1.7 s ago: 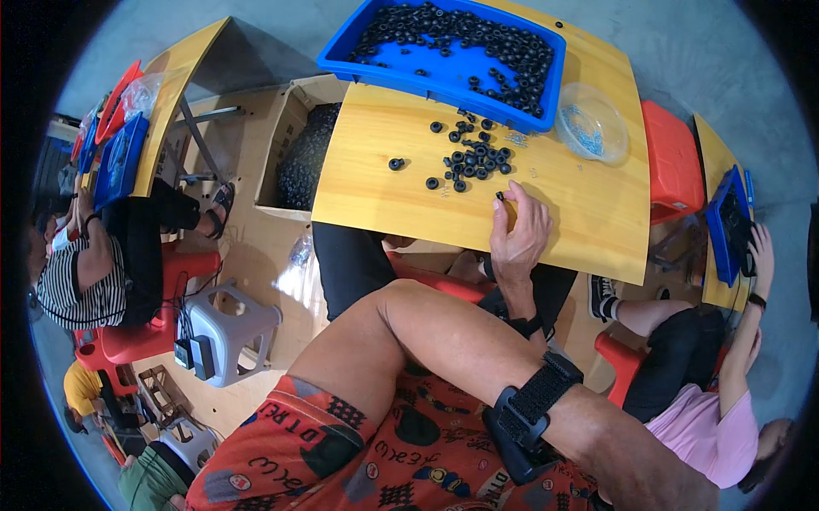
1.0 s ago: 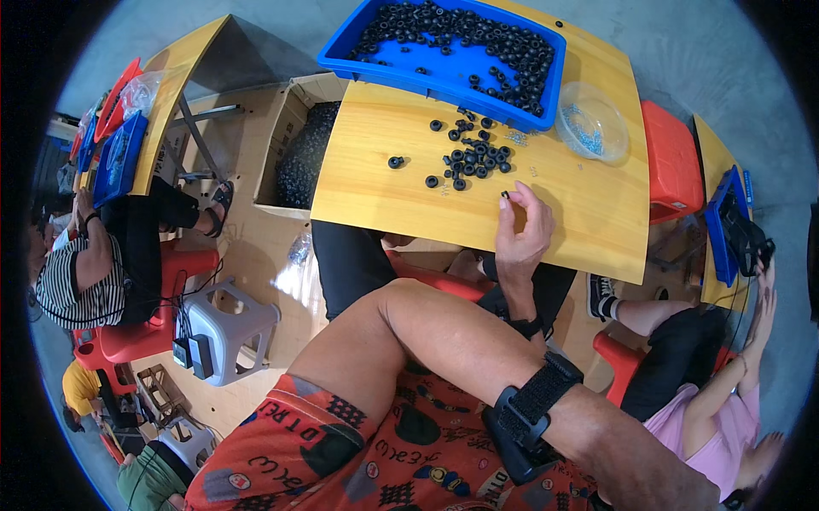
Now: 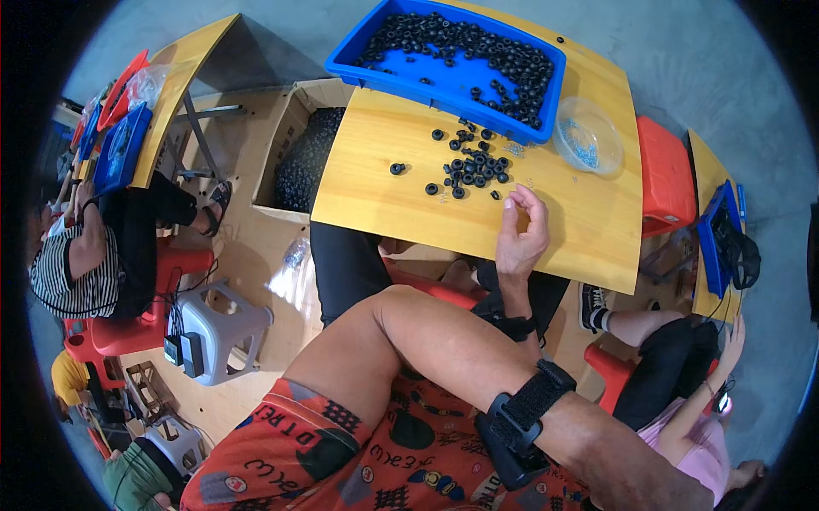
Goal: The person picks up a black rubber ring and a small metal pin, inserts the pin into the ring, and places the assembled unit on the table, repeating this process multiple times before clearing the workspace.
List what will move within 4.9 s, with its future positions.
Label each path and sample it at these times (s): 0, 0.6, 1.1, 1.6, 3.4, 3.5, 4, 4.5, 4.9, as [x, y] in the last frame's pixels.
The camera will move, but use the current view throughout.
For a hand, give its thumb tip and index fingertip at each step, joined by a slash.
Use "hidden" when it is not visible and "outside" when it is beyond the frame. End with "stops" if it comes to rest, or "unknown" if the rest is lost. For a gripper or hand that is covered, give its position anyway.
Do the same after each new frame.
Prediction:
right hand: [506, 205]/[515, 190] [521, 203]/[522, 192] [525, 219]/[532, 188] [520, 213]/[527, 189] [466, 193]/[467, 185] [462, 191]/[462, 181] [502, 195]/[505, 180] [517, 212]/[519, 201] [516, 213]/[519, 203]

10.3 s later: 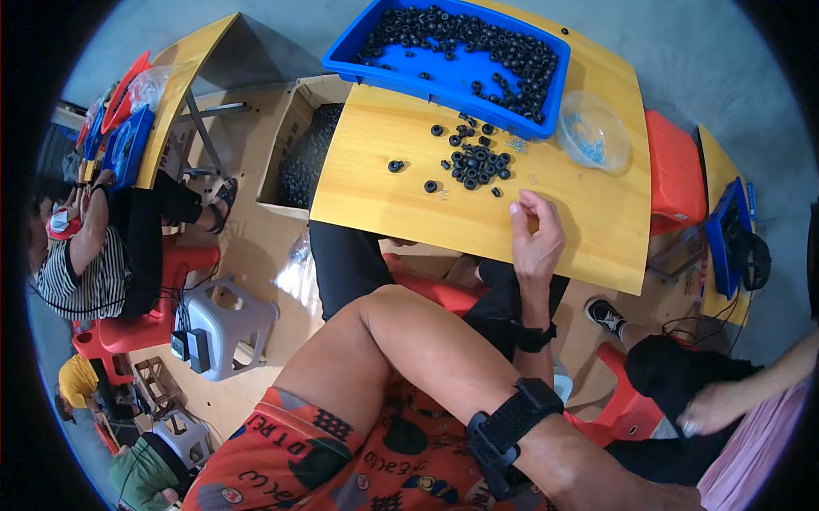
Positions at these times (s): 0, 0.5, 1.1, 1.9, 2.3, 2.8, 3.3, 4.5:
right hand: [514, 210]/[522, 197] [515, 210]/[521, 201] [517, 207]/[523, 206] [511, 209]/[517, 204] [504, 213]/[512, 207] [539, 236]/[541, 228] [678, 335]/[665, 305] [690, 422]/[699, 366]

